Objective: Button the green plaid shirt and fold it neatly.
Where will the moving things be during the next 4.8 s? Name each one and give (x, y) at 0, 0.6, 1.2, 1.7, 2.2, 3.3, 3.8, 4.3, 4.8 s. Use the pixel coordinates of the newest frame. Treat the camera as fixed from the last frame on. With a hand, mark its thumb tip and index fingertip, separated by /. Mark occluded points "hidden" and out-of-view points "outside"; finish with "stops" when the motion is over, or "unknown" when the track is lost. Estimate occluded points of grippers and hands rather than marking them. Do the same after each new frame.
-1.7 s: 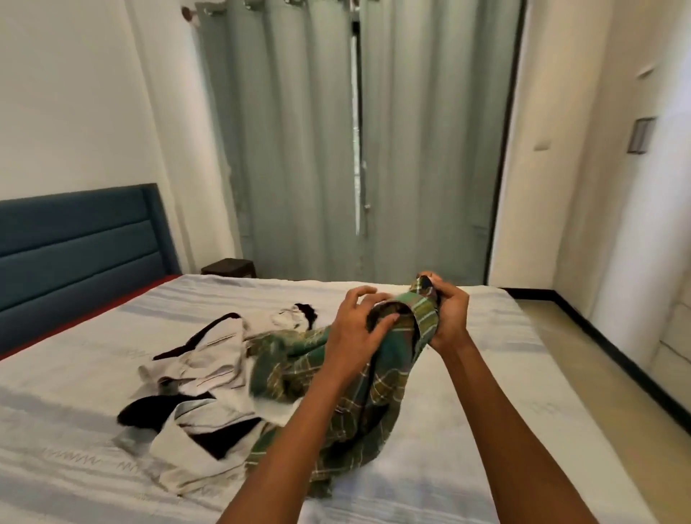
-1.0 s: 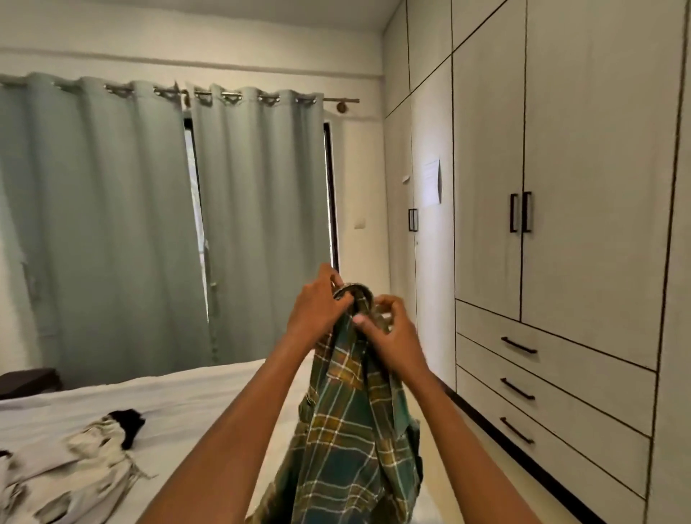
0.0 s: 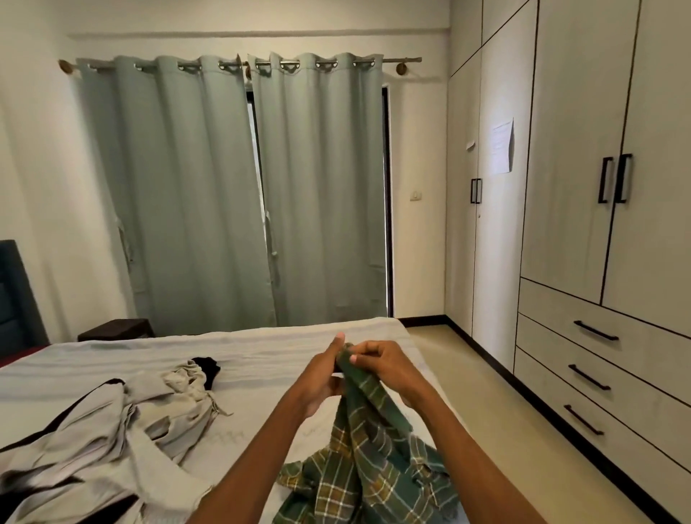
green plaid shirt: (369, 459) (358, 468) (351, 315) (388, 257) (381, 287) (373, 523) (374, 511) stops
left hand: (345, 339)/(362, 357) (335, 384)/(332, 366) (314, 202)/(317, 207) (279, 87)/(270, 93) (309, 137)/(320, 129) (346, 447)/(343, 453) (356, 437)/(354, 444) (361, 430)/(363, 433) (368, 429)/(367, 431)
right hand: (353, 357)/(345, 356) (366, 351)/(360, 346) (422, 163)/(423, 167) (435, 90)/(440, 96) (414, 138)/(397, 133) (377, 474)/(379, 469) (371, 444)/(371, 442) (367, 440)/(369, 433) (374, 426)/(372, 426)

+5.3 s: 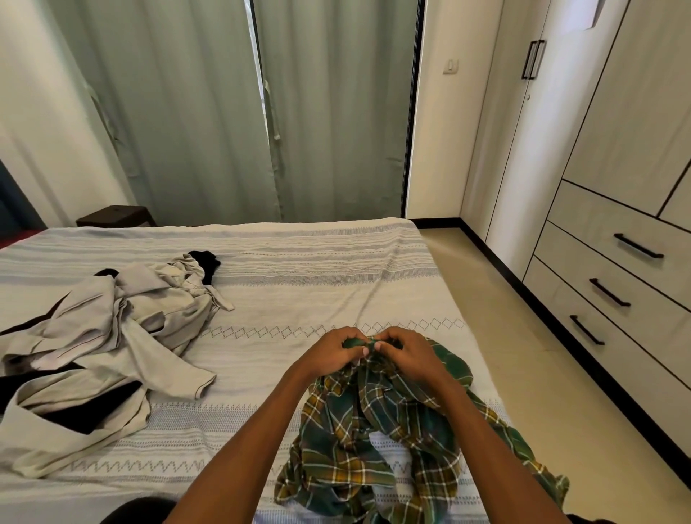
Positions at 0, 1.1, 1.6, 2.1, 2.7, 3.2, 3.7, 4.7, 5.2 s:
green plaid shirt: (378, 423) (368, 408) (377, 423) (386, 432) (373, 340) (414, 243) (360, 90) (362, 367) (357, 365)
left hand: (366, 351)/(367, 350) (345, 319)/(347, 324) (350, 364)/(341, 354) (365, 359)/(360, 350) (359, 163)/(333, 200) (284, 77)/(268, 86) unknown
right hand: (376, 344)/(376, 348) (354, 345)/(358, 350) (378, 372)/(388, 373) (400, 339)/(401, 334) (417, 251)/(416, 253) outside unknown

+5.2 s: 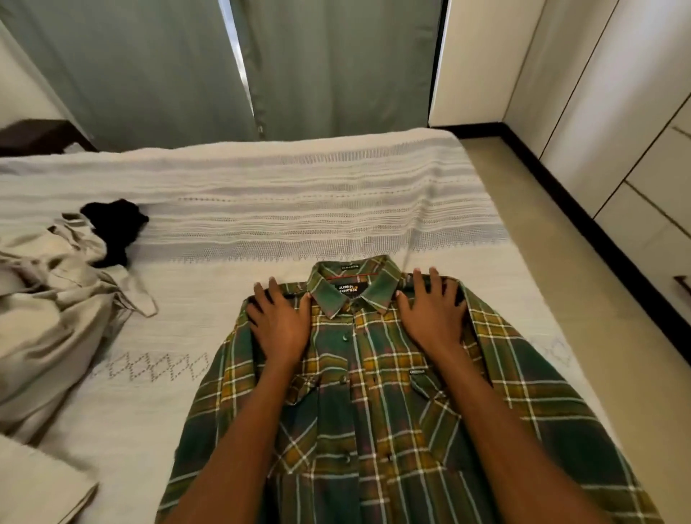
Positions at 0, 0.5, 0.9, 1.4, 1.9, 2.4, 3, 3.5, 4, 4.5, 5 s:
green plaid shirt: (369, 421) (365, 434) (369, 440) (368, 446) (368, 446) (368, 438) (371, 458) (373, 466) (372, 469) (372, 466) (373, 475)
left hand: (306, 296)/(269, 282) (322, 324)/(325, 320) (345, 339)/(344, 335) (343, 323)/(347, 340) (345, 327)/(350, 342) (351, 328)/(347, 343) (351, 371)/(351, 372) (346, 379)/(352, 380) (349, 385)/(351, 377) (346, 375)/(342, 365) (339, 390)/(338, 384)
right hand: (400, 293)/(421, 268) (362, 325)/(371, 321) (363, 344)/(374, 327) (362, 328)/(363, 325) (360, 326)/(354, 330) (355, 337)/(356, 331) (356, 387)/(371, 373) (372, 379)/(379, 380) (363, 383)/(363, 382) (363, 391)/(363, 379) (372, 396)/(367, 381)

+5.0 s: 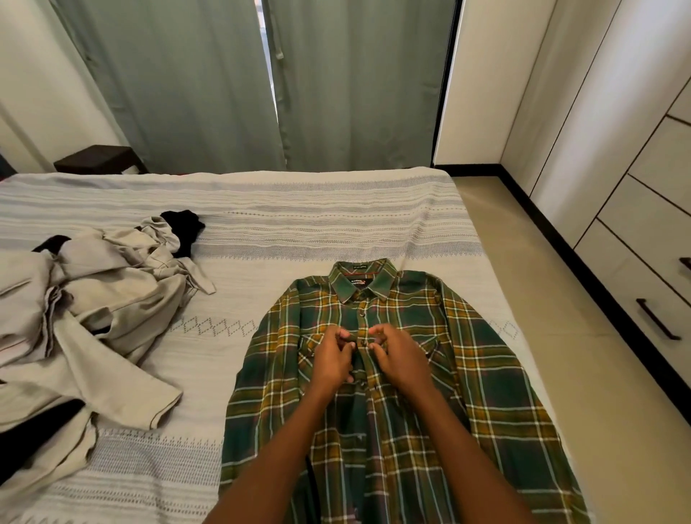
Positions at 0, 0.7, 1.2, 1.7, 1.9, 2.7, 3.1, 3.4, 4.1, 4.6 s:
green plaid shirt: (369, 398) (371, 406) (371, 405) (370, 404) (370, 406) (375, 425) (378, 431) (378, 438) stops
left hand: (349, 342)/(348, 338) (357, 381)/(360, 383) (359, 379)/(365, 384) (361, 380)/(361, 376) (358, 379)/(356, 371) (369, 435)/(365, 429) (365, 440)/(370, 440) (365, 441)/(372, 443) (372, 439)/(373, 438) (371, 438)/(362, 420)
right hand: (371, 344)/(369, 335) (382, 383)/(393, 381) (370, 380)/(376, 381) (376, 380)/(371, 375) (372, 384)/(372, 376) (375, 444)/(388, 433) (386, 455)/(396, 444) (395, 440)/(399, 451) (385, 444)/(380, 445) (376, 451)/(382, 444)

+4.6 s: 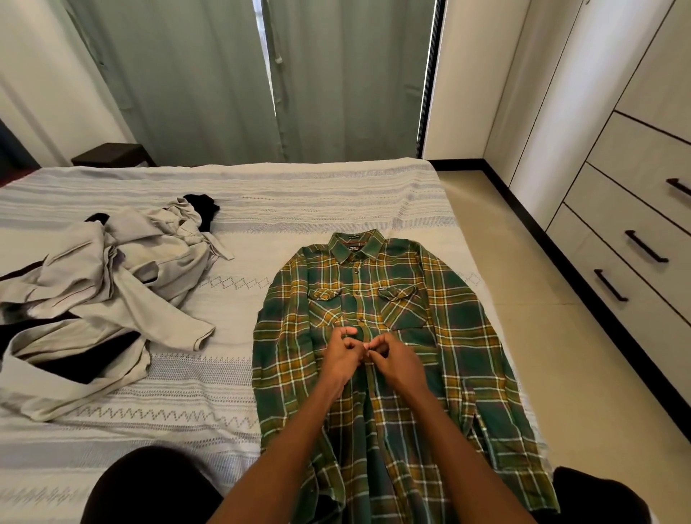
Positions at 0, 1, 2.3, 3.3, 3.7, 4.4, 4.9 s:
green plaid shirt: (367, 344) (368, 355) (369, 354) (368, 353) (370, 357) stops
left hand: (363, 346)/(356, 334) (356, 408)/(354, 404) (371, 391)/(374, 396) (371, 385)/(372, 395) (371, 438)/(370, 429) (360, 437)/(364, 426) (368, 436)/(373, 438)
right hand: (366, 353)/(371, 348) (367, 419)/(384, 399) (380, 390)/(379, 388) (382, 391)/(376, 384) (375, 449)/(381, 441) (390, 439)/(395, 439) (389, 437)/(390, 444)

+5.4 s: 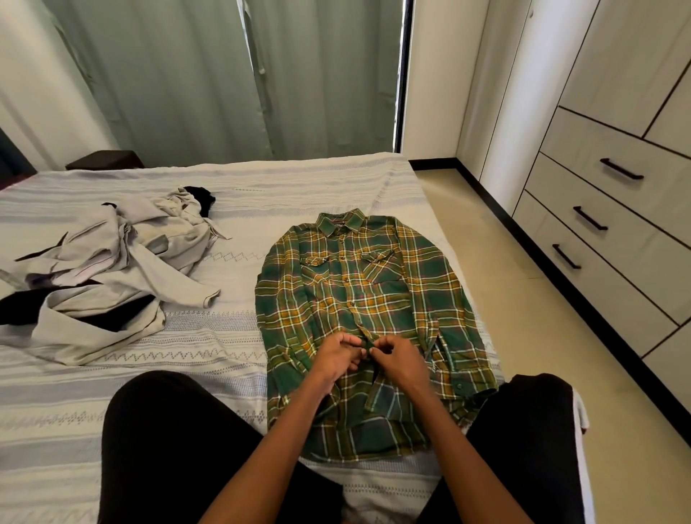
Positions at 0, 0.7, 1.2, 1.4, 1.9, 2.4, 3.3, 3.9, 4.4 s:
green plaid shirt: (356, 319) (356, 319) (356, 321) (354, 320) (354, 320) (345, 309) (347, 133) (341, 113) (331, 154)
left hand: (360, 353)/(360, 347) (357, 350)/(355, 344) (363, 351)/(355, 349) (347, 331)/(349, 331) (314, 240)/(311, 232) (291, 232)/(289, 229) outside outside (233, 21)/(227, 32)
right hand: (369, 350)/(371, 352) (364, 358)/(366, 348) (364, 356)/(362, 353) (377, 328)/(374, 327) (365, 243)/(365, 240) (387, 220)/(389, 214) outside outside (412, 8)/(418, 21)

